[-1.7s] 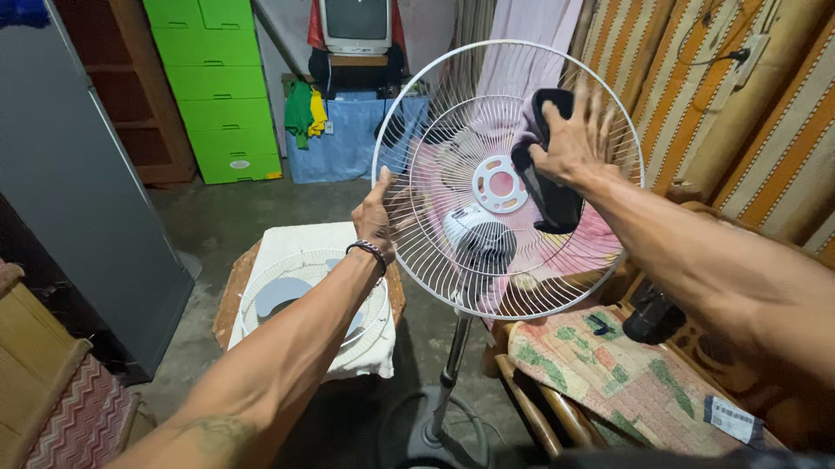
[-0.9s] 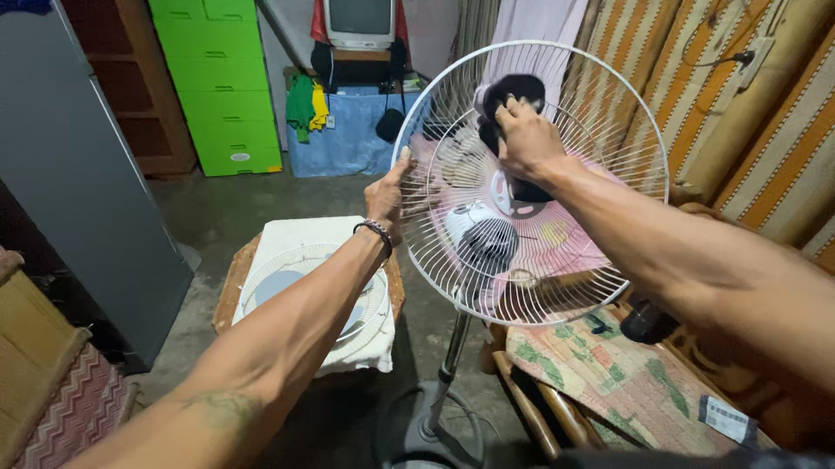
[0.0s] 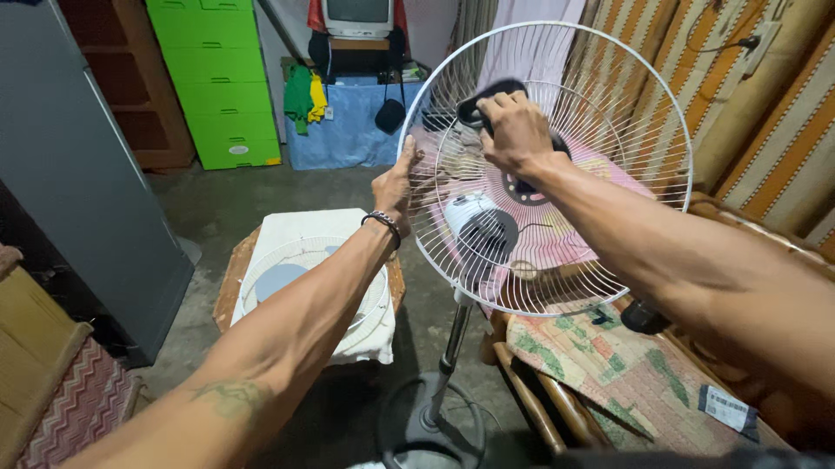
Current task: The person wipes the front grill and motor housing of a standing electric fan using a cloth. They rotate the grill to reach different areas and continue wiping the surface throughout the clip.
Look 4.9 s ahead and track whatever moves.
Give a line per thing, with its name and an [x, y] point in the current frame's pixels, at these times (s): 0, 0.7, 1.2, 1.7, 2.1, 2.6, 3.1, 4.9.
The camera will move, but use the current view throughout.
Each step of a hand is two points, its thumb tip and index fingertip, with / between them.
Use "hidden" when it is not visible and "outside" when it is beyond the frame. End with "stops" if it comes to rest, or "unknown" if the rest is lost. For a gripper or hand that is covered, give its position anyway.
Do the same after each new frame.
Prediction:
white wire fan grill: [535, 176] [543, 174] [545, 171] [551, 171] [549, 172] [544, 181] [545, 188] [498, 76]
black and gray cloth: [511, 130] [501, 100] [505, 148] [487, 135] [475, 123] [491, 155] [497, 164] [512, 80]
left hand: [410, 139]/[423, 160] [416, 130]/[431, 147] [422, 126]/[432, 145] [429, 124]/[441, 138] [430, 124]/[440, 141] [433, 125]/[440, 140] [436, 123]/[442, 139] [436, 26]/outside
right hand: [487, 131]/[486, 103] [488, 114]/[491, 85] [498, 119]/[497, 104] [484, 120]/[481, 98] [468, 109]/[472, 86] [496, 143]/[492, 131] [500, 146]/[500, 128] [538, 36]/[579, 23]

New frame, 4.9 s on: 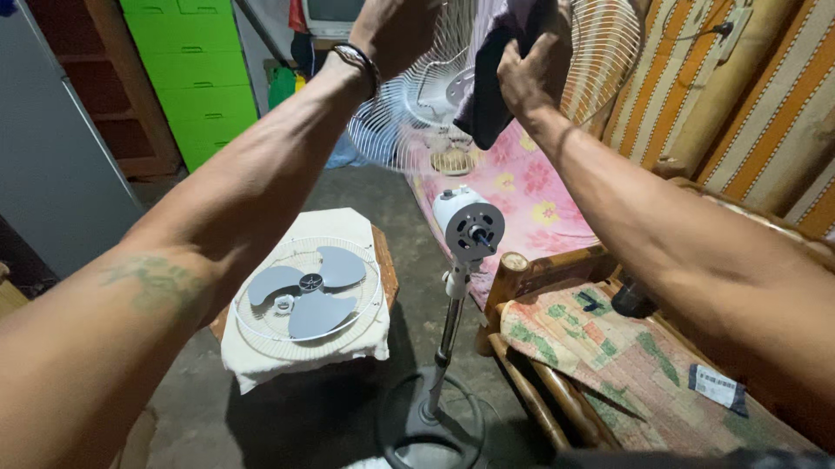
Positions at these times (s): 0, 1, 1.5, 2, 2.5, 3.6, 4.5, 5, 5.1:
white wire fan grill: [476, 72] [496, 163] [481, 185] [469, 197] [448, 194] [452, 206] [464, 209] [469, 205] [471, 204]
black and gray cloth: [493, 76] [495, 188] [482, 215] [522, 246] [536, 168] [499, 210] [477, 218] [471, 234] [470, 233]
left hand: [414, 25]/outside [456, 145]/[493, 117] [471, 187]/[500, 163] [460, 213]/[482, 186] [440, 238]/[476, 203] [387, 208]/[391, 225] [368, 221]/[399, 223] [380, 237]/[366, 196] [384, 229]/[375, 190]
right hand: [516, 32]/[555, 18] [505, 167]/[516, 157] [511, 190]/[511, 188] [574, 216]/[574, 224] [527, 181]/[541, 159] [497, 210]/[498, 200] [480, 214]/[463, 200] [473, 231]/[462, 209] [473, 231]/[462, 209]

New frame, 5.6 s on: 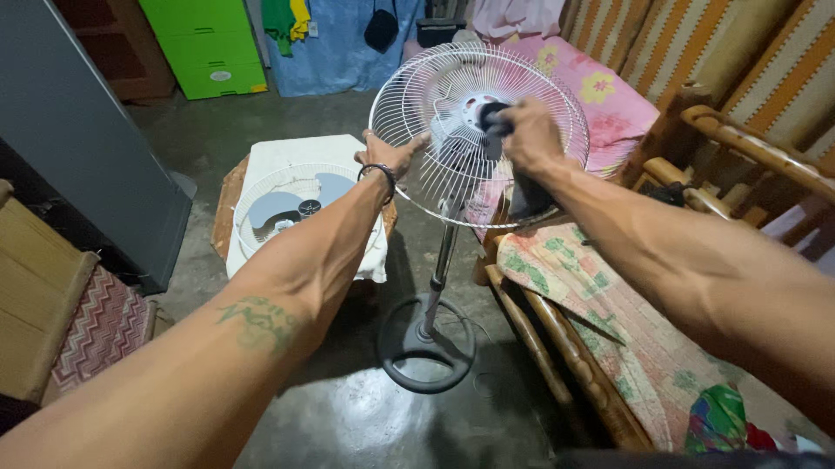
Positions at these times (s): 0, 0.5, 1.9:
black and gray cloth: [514, 159] [487, 150] [484, 167]
left hand: [431, 136]/[359, 129] [422, 135]/[391, 160] [420, 132]/[382, 156]
right hand: [501, 130]/[495, 122] [464, 136]/[464, 127] [469, 148]/[459, 140]

